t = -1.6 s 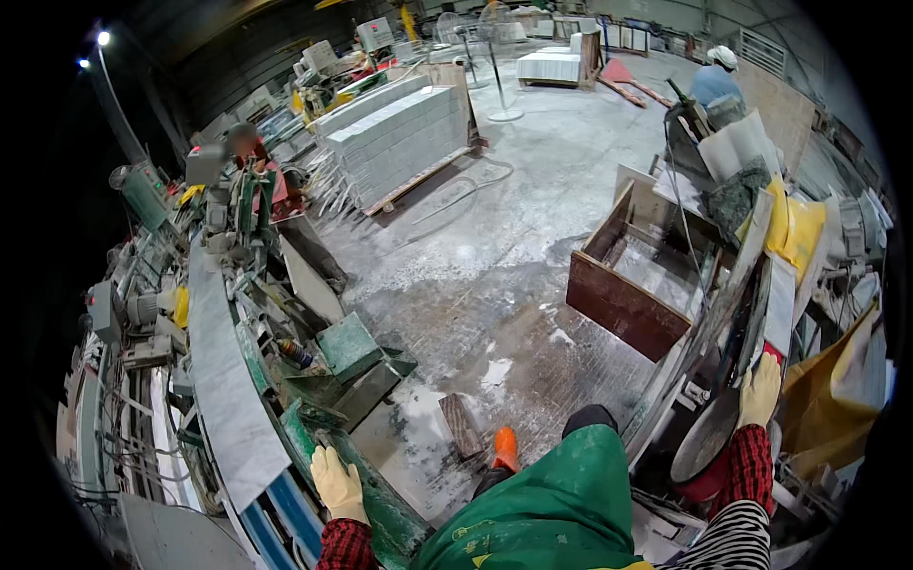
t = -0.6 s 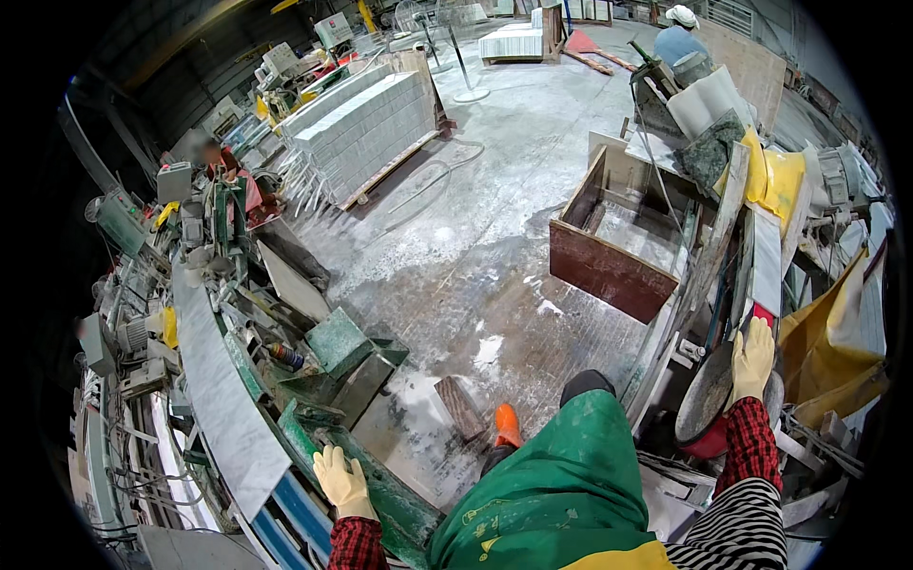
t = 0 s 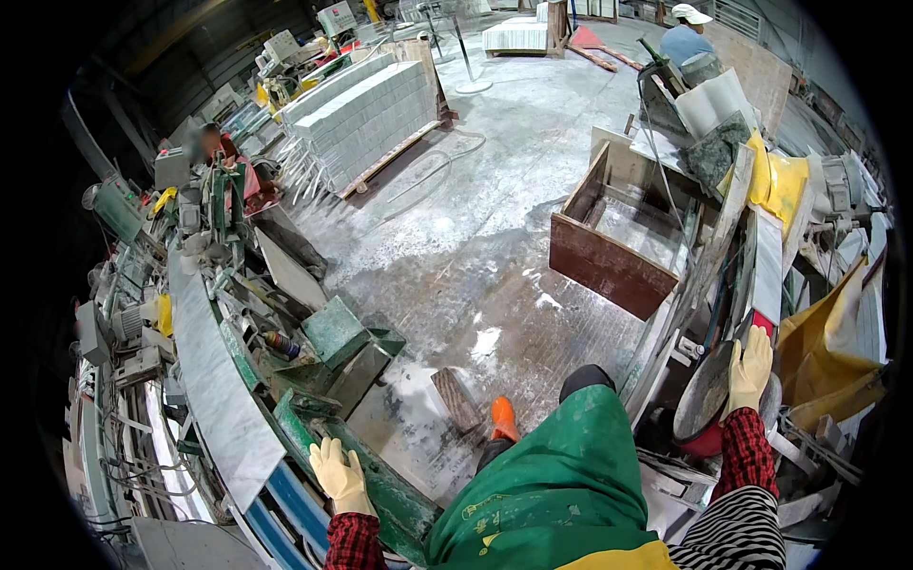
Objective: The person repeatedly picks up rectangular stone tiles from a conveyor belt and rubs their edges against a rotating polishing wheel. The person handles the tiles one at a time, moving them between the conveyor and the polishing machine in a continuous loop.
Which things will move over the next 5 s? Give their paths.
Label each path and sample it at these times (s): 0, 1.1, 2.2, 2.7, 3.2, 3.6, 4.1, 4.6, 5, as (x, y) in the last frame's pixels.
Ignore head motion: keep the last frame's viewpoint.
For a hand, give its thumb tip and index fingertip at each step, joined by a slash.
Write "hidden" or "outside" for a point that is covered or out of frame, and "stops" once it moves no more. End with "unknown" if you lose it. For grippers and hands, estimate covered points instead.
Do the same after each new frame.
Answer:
white marble tile: (766, 271) (766, 271) (766, 271) (764, 306) (762, 294) (749, 325) (649, 266) (281, 457) (267, 494)
left hand: (351, 456)/(338, 443) (349, 457)/(337, 445) (349, 457)/(337, 445) (350, 457)/(340, 445) (356, 454)/(343, 443) (358, 451)/(344, 441) (399, 389)/(393, 372) (324, 448)/(316, 429) (270, 502)/(273, 495)
right hand: (741, 344)/(757, 326) (739, 358)/(754, 339) (734, 374)/(750, 355) (753, 333)/(777, 319) (744, 333)/(767, 319) (739, 351)/(771, 327) (696, 300)/(700, 262) (368, 464)/(319, 440) (428, 397)/(403, 368)

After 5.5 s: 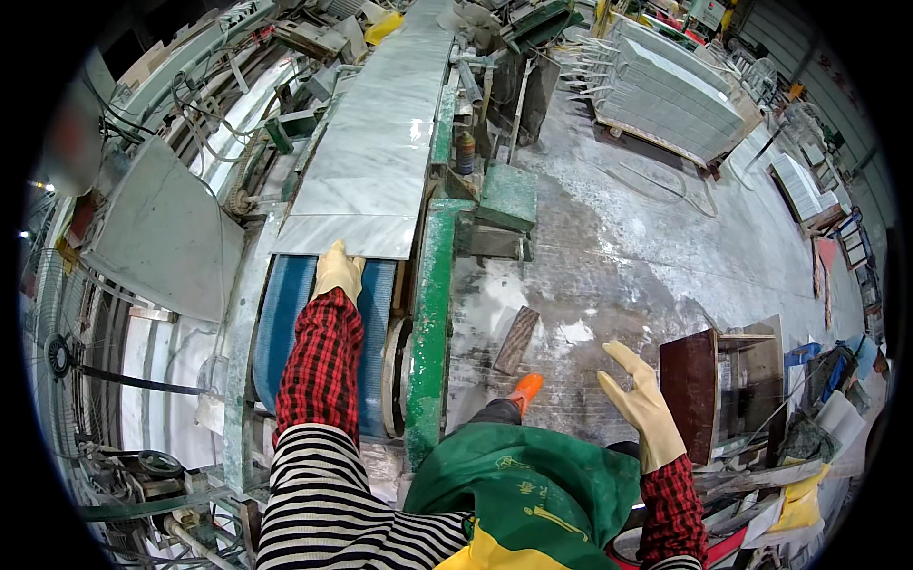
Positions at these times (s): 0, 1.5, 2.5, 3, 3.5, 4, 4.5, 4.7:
left hand: (355, 252)/(349, 251) (440, 300)/(449, 265) (438, 299)/(451, 273) (431, 324)/(433, 289) (425, 338)/(431, 305) (427, 326)/(430, 297) (439, 327)/(437, 297) (439, 325)/(438, 297)
right hand: (600, 379)/(607, 349) (711, 536)/(723, 536) (709, 539)/(721, 538) (699, 544)/(717, 542) (693, 559)/(710, 555) (692, 551)/(707, 548) stops

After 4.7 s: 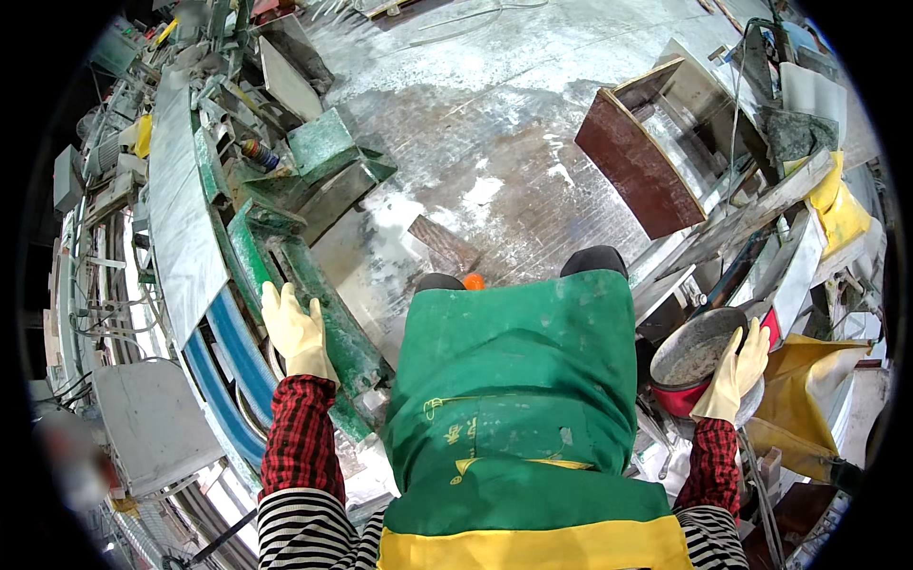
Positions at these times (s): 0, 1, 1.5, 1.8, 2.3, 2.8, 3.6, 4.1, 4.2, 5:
white marble tile: (799, 274) (799, 274) (799, 274) (799, 274) (799, 274) (780, 304) (800, 283) (608, 100) (452, 123) (221, 332)
left hand: (310, 302)/(288, 285) (307, 304)/(285, 287) (312, 300)/(288, 284) (313, 301)/(290, 284) (309, 299)/(287, 281) (314, 297)/(293, 286) (298, 283)/(279, 267) (391, 232)/(427, 185) (381, 198)/(397, 178) (220, 338)/(224, 338)
right hand: (741, 331)/(759, 320) (729, 346)/(750, 331) (725, 344)/(744, 333) (722, 349)/(743, 337) (717, 354)/(739, 343) (764, 335)/(791, 333) (773, 318)/(784, 303) (624, 192)/(614, 111) (511, 202)/(461, 125) (376, 232)/(355, 195)

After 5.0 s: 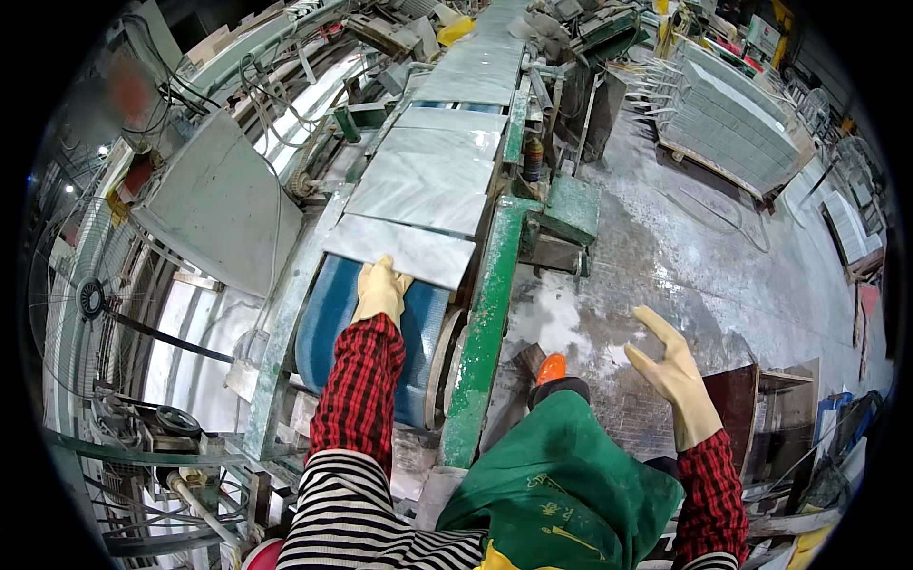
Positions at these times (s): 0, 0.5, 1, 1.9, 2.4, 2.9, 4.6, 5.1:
white marble tile: (398, 251) (397, 244) (395, 250) (407, 219) (410, 199) (421, 194) (430, 194) (430, 194)
left hand: (387, 251)/(388, 254) (391, 242)/(391, 244) (380, 256)/(376, 252) (385, 243)/(367, 231) (404, 225)/(391, 215) (411, 218)/(396, 205) (496, 308)/(487, 292) (496, 314)/(484, 292)
right hand: (628, 352)/(636, 312) (617, 366)/(621, 339) (564, 346)/(560, 328) (511, 191)/(512, 174) (511, 190)/(511, 172) (530, 205)/(536, 180) outside unknown

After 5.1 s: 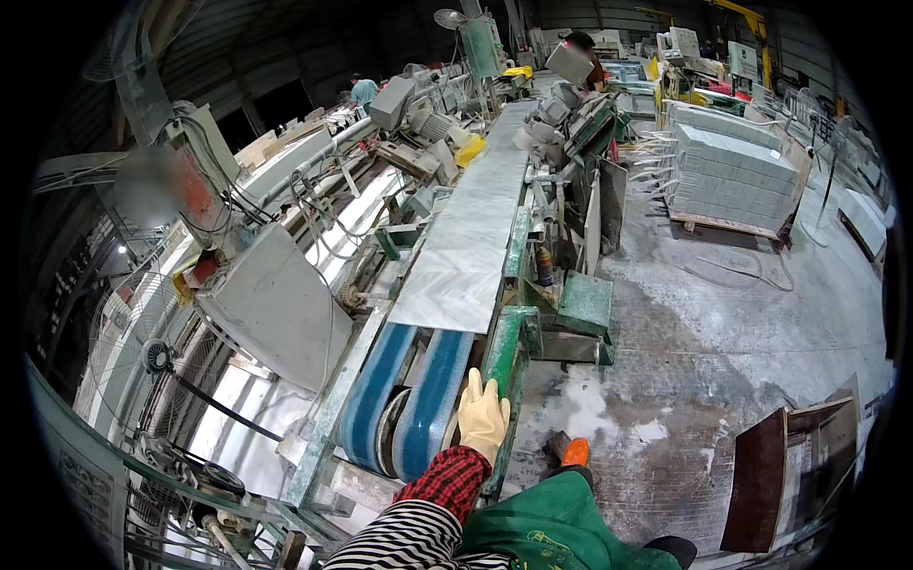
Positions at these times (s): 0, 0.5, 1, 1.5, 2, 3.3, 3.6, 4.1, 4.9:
white marble tile: hidden hidden hidden (812, 461) (474, 348) (434, 330) (428, 334) (441, 323) (441, 323)
left hand: (503, 400)/(492, 383) (503, 400)/(493, 382) (501, 401)/(491, 380) (645, 423)/(656, 418) (481, 359)/(488, 348) (438, 336)/(445, 351) (439, 345)/(442, 348) (447, 386)/(440, 365) (447, 384)/(437, 367)

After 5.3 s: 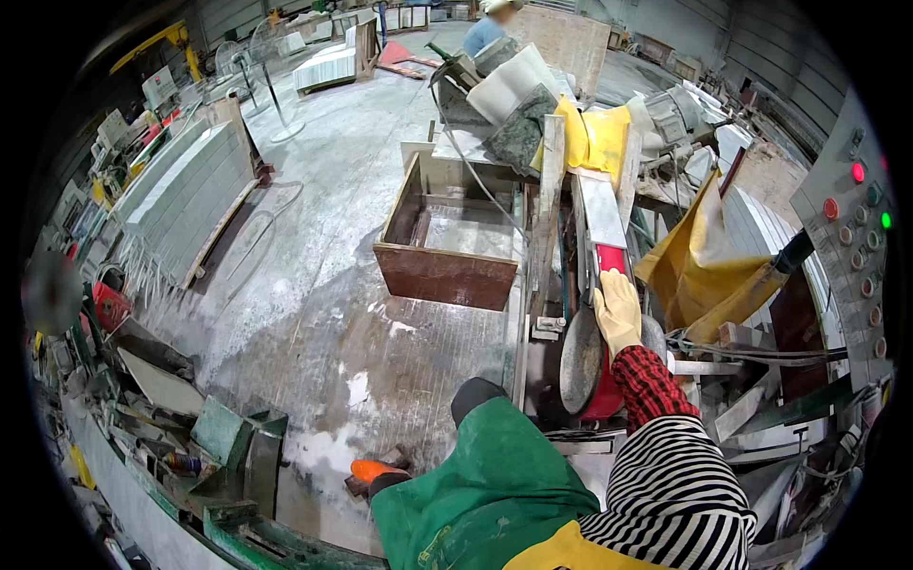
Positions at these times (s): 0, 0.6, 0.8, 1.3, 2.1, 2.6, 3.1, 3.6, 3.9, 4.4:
right hand: (599, 292)/(606, 273) (605, 294)/(611, 279) (592, 292)/(598, 270) (593, 301)/(597, 282) (598, 309)/(602, 293) (596, 316)/(602, 300) (598, 316)/(602, 298) (603, 302)/(610, 289) (600, 279)/(611, 260) (604, 273)/(600, 249)

